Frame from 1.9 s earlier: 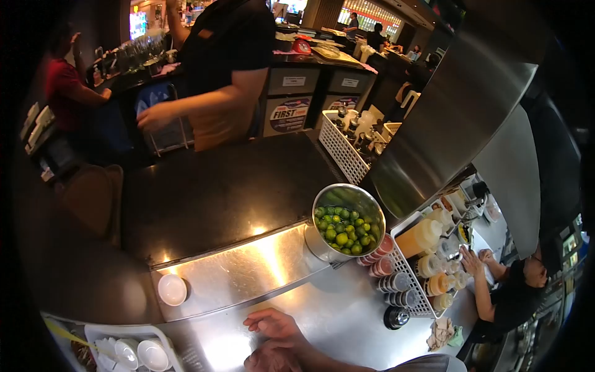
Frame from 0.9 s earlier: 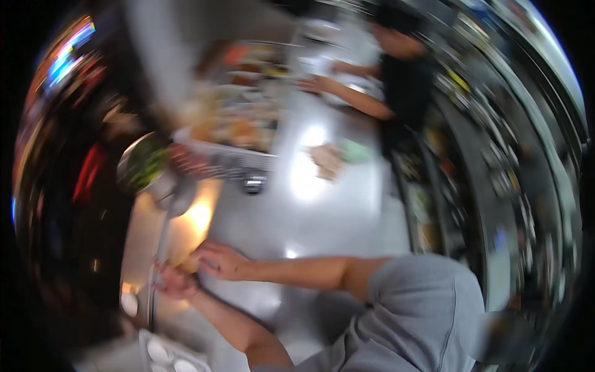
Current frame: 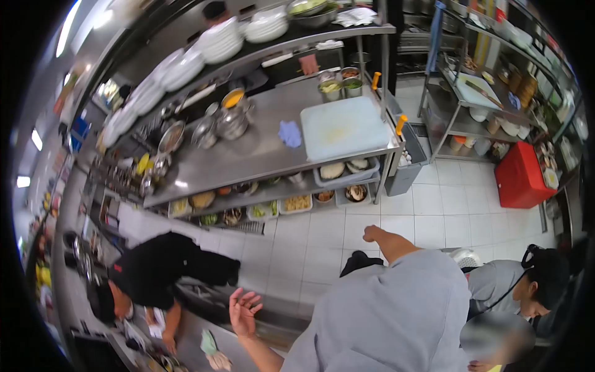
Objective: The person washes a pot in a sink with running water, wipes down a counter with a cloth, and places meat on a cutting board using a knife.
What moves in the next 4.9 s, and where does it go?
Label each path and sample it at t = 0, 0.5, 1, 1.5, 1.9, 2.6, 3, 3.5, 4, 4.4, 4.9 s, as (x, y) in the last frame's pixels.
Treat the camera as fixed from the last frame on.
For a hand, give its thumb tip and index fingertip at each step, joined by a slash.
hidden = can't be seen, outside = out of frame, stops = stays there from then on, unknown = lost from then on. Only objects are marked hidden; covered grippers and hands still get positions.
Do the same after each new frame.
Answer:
blue cleaning cloth: (290, 134) (290, 134) (290, 132) (393, 113) (470, 140) (454, 122) (447, 116) (448, 98) (437, 103) (465, 134) (460, 131)
left hand: (239, 304)/(240, 289) (296, 154)/(292, 149) (295, 140)/(289, 131) (401, 122)/(398, 113) (464, 140)/(463, 132) (450, 145)/(446, 145) (460, 154)/(458, 154) (451, 163)/(449, 163) (452, 160)/(451, 162) (457, 168)/(456, 170) (461, 169)/(460, 171)
right hand: (367, 238)/(367, 235) (405, 202)/(406, 205) (419, 261)/(417, 268) (451, 157)/(448, 156) (479, 137)/(475, 137) (476, 123)/(477, 121) (451, 117)/(448, 114) (446, 97)/(447, 94) (441, 105)/(437, 102) (466, 131)/(463, 127) (462, 128)/(458, 125)

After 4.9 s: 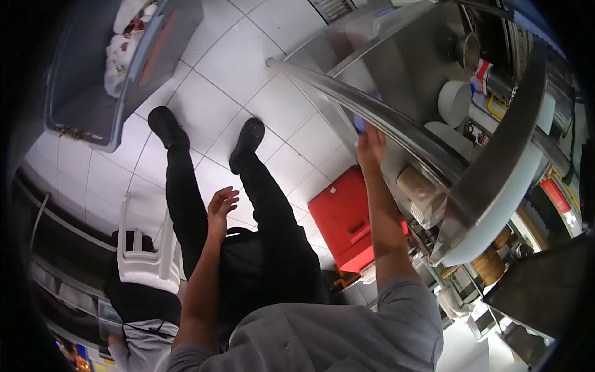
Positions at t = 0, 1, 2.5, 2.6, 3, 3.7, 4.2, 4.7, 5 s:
left hand: (230, 198)/(231, 189) (125, 282)/(130, 279) (110, 267)/(108, 251) (107, 266)/(102, 253) (176, 278)/(171, 265) (205, 305)/(197, 294) (218, 300)/(213, 291) (226, 299)/(219, 290) (248, 295)/(234, 282)

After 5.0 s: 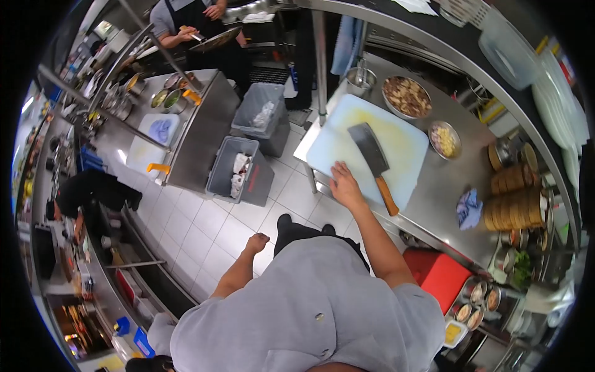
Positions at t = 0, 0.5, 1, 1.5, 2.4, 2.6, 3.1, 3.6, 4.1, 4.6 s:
cleaver with wooden handle: (372, 158) (372, 158) (375, 159) (406, 187) (387, 173) (399, 168) (406, 166) (408, 163) (409, 164) (413, 167)
round piece of fried meat: hidden hidden hidden hidden (366, 153) (366, 153) (370, 153) (361, 160) (375, 152) (377, 165)
left hand: (268, 238)/(267, 238) (245, 236)/(245, 238) (255, 264)/(255, 264) (261, 241)/(261, 242) (270, 244)/(268, 241) (312, 203)/(310, 198) (366, 157)/(360, 152) (352, 159)/(347, 159) (381, 150)/(375, 146) (379, 185)/(380, 178)
right hand: (333, 180)/(335, 168) (336, 183)/(335, 175) (386, 197)/(393, 183) (406, 226)/(416, 221) (392, 207)/(396, 211) (407, 201)/(411, 203) (418, 197)/(420, 201) (418, 194)/(419, 201) (417, 195)/(416, 202) (420, 198)/(422, 200)

